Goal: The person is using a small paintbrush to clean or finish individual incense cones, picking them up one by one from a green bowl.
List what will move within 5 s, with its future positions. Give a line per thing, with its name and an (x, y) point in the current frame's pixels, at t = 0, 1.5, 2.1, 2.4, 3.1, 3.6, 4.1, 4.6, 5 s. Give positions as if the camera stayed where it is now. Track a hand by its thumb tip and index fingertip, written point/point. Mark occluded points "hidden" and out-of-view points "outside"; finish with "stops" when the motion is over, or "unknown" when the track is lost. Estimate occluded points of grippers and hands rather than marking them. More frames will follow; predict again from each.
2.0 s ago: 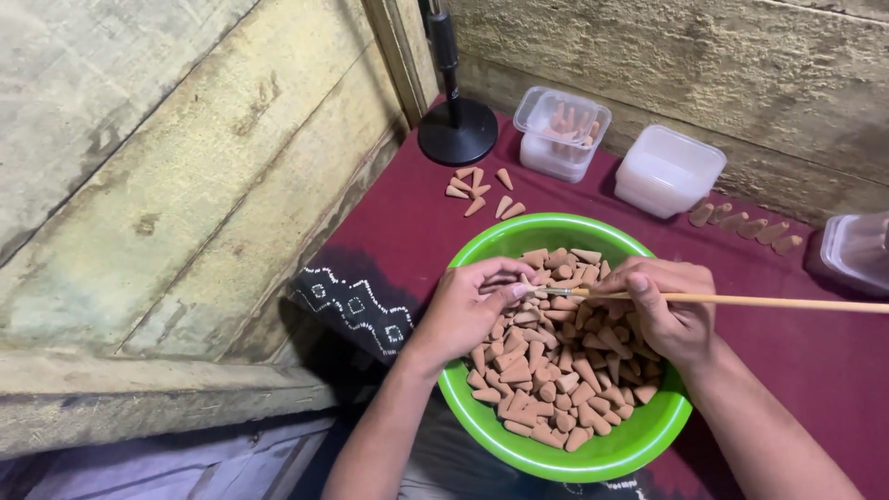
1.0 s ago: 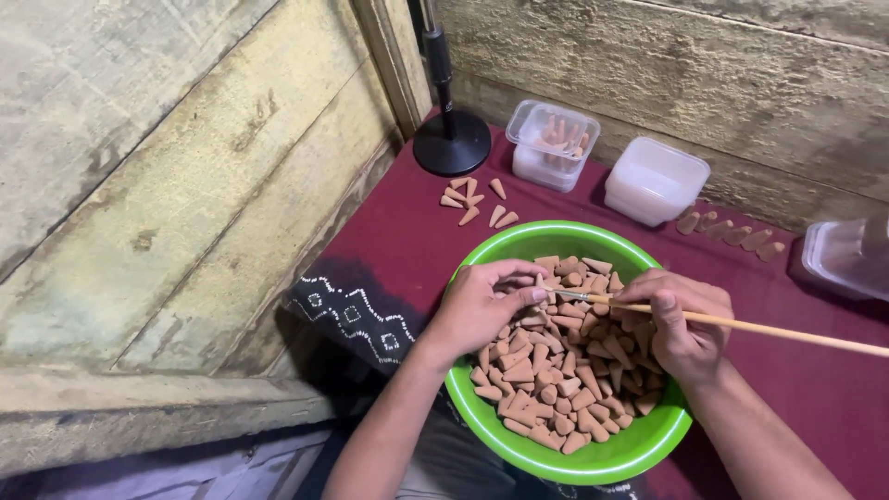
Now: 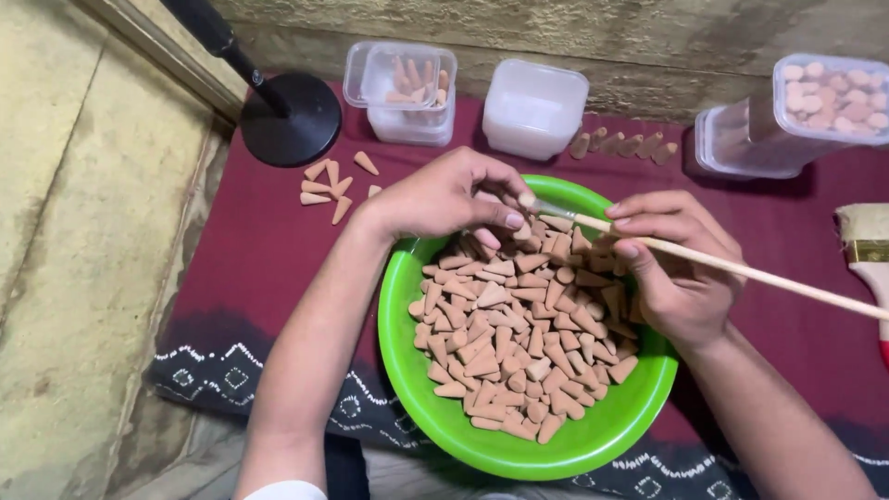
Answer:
long thin wooden paintbrush: (722, 264) (722, 252) (732, 248) (724, 242) (730, 248) stops
tan incense cone: (525, 211) (525, 225) (550, 216) stops
left hand: (521, 220)/(536, 216) (526, 231)/(535, 212) (548, 214)/(563, 202) (544, 216)/(564, 205) (539, 210)/(567, 197) (537, 206)/(566, 192) (552, 216)/(560, 205) (553, 224)/(561, 206) (545, 220)/(566, 194)
right hand: (619, 237)/(621, 227) (633, 232)/(638, 224) (644, 217)/(649, 217) (666, 228)/(669, 223) (658, 227)/(654, 223) (636, 228)/(633, 227) (657, 238)/(653, 233) (641, 237)/(633, 230) (637, 234)/(626, 231)

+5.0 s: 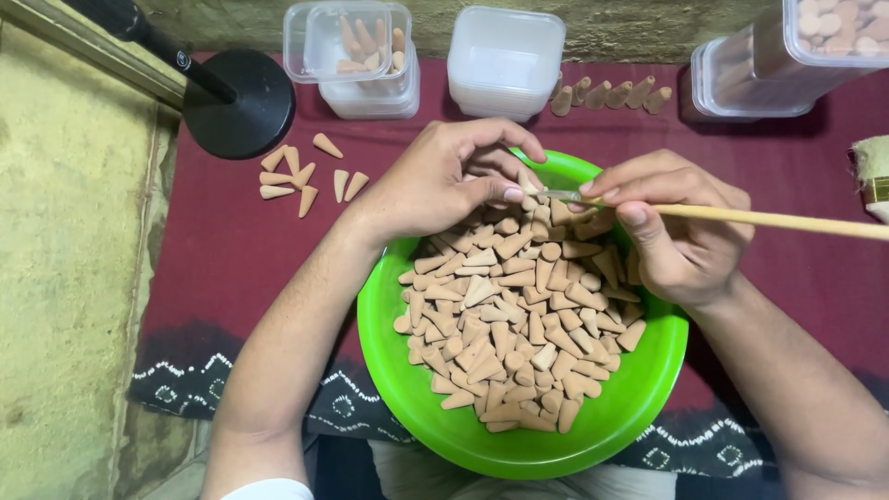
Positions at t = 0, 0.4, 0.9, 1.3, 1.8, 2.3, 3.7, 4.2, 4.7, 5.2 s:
long thin wooden paintbrush: (736, 215) (736, 220) (739, 220) (743, 225) (733, 246) (741, 233) (739, 234) (738, 227) (742, 234) (732, 250)
left hand: (522, 192)/(543, 160) (521, 185)/(543, 158) (529, 191)/(547, 165) (535, 207)/(531, 194) (530, 198)/(538, 177) (528, 184)/(550, 156) (519, 180)/(550, 149) (530, 196)/(529, 176) (531, 197)/(522, 183) (529, 195)/(516, 178)
right hand: (625, 201)/(613, 198) (623, 203)/(608, 198) (663, 210)/(636, 201) (683, 218)/(653, 208) (647, 227)/(625, 209) (639, 217)/(619, 206) (623, 208)/(610, 199) (655, 208)/(631, 199) (641, 219)/(620, 212) (640, 229)/(620, 216)

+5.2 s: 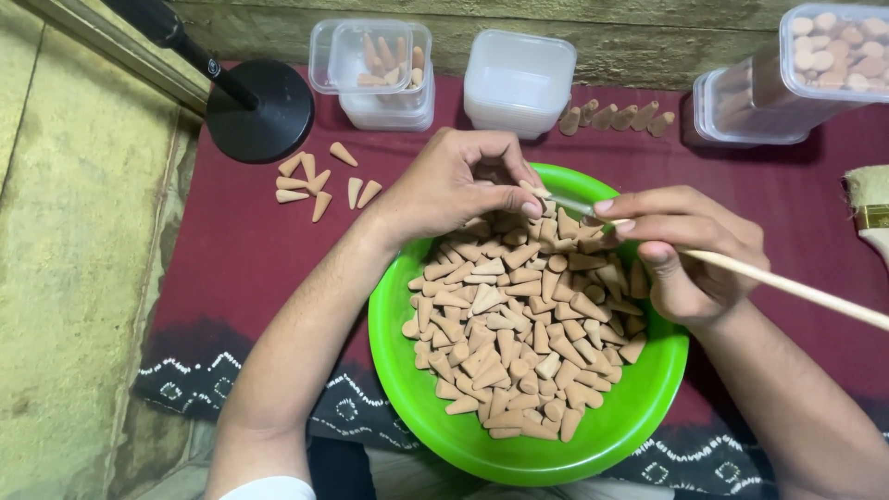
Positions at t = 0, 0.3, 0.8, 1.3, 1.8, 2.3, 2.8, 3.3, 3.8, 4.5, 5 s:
long thin wooden paintbrush: (732, 264) (736, 264) (728, 272) (736, 257) (741, 252) (726, 257) (736, 252) (740, 241) (719, 257) (743, 242) (730, 254)
left hand: (540, 207)/(528, 191) (541, 209)/(524, 196) (538, 209)/(530, 178) (539, 219)/(533, 196) (539, 218)/(534, 196) (537, 212)/(537, 190) (538, 208)/(537, 188) (525, 194)/(556, 162) (526, 193)/(550, 160) stops
right hand: (646, 242)/(626, 230) (655, 248)/(630, 236) (633, 248)/(612, 234) (654, 249)/(634, 236) (643, 248)/(628, 239) (634, 234)/(619, 222) (659, 235)/(638, 228) (640, 229)/(625, 223) (632, 229)/(611, 217) (649, 228)/(630, 221) (625, 228)/(611, 219)

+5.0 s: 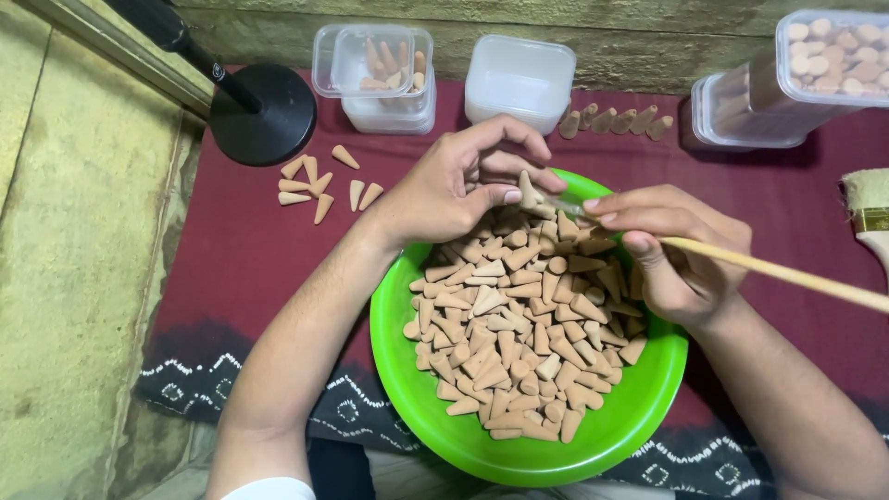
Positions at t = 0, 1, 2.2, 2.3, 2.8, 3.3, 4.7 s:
long thin wooden paintbrush: (729, 256) (729, 268) (716, 268) (723, 261) (739, 244) stops
tan incense cone: (528, 192) (529, 190) (532, 192) (533, 195) (535, 211) stops
left hand: (522, 195)/(548, 160) (524, 195)/(547, 157) (525, 199)/(550, 159) (530, 203)/(560, 156) (542, 217)/(546, 196) (540, 224)/(542, 201) (534, 222)/(555, 188)
right hand: (625, 230)/(611, 221) (651, 257)/(627, 238) (640, 245)/(618, 228) (632, 238)/(611, 223) (677, 234)/(653, 224) (670, 244)/(647, 237) (661, 247)/(632, 240)

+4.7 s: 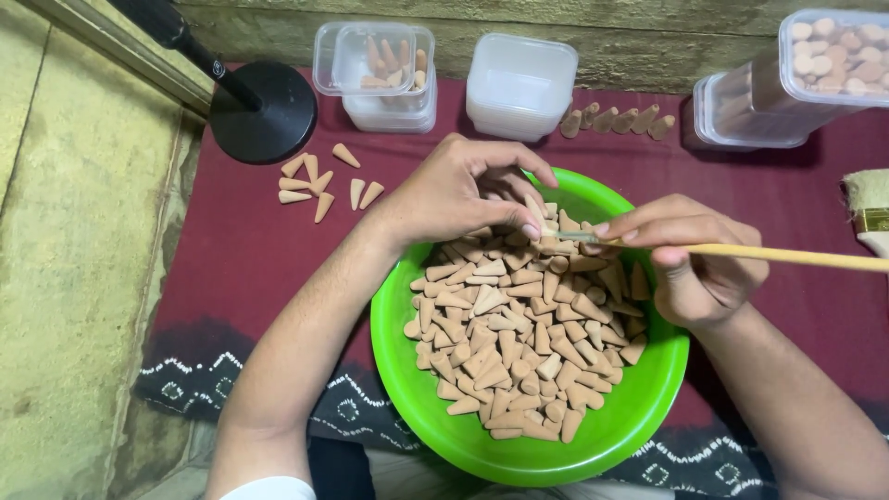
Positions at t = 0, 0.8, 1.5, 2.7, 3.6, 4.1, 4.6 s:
long thin wooden paintbrush: (743, 251) (738, 253) (716, 211) (726, 288) (712, 332) (711, 327) (703, 323)
tan incense cone: (535, 214) (535, 197) hidden hidden (354, 225) stops
left hand: (535, 221)/(556, 188) (540, 191)/(543, 186) (507, 208)/(506, 202) (358, 257)/(365, 240) (469, 281)/(478, 256) (467, 282)/(468, 261) (464, 293)/(512, 293)
right hand: (663, 247)/(634, 240) (644, 242)/(625, 230) (612, 214)/(590, 216) (598, 253)/(591, 250) (633, 281)/(613, 268) (625, 279)/(607, 268) (623, 280)/(605, 267)

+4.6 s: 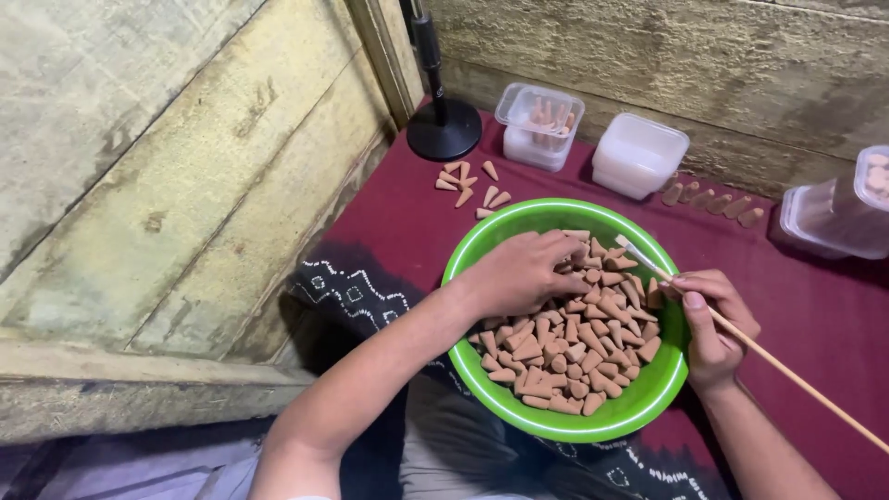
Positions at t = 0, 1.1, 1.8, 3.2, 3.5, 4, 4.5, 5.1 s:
long thin wooden paintbrush: (753, 344) (754, 341) (756, 329) (695, 295) (704, 274) (700, 287) (701, 296) (703, 302)
left hand: (555, 278)/(594, 289) (587, 283)/(590, 272) (550, 222)/(555, 216) (536, 213)/(546, 203) stops
right hand: (690, 294)/(678, 284) (692, 292)/(681, 284) (652, 280)/(650, 268) (603, 251)/(607, 247) (618, 228)/(620, 247) (624, 243)/(642, 279) (618, 258)/(647, 292) (610, 262)/(641, 294)

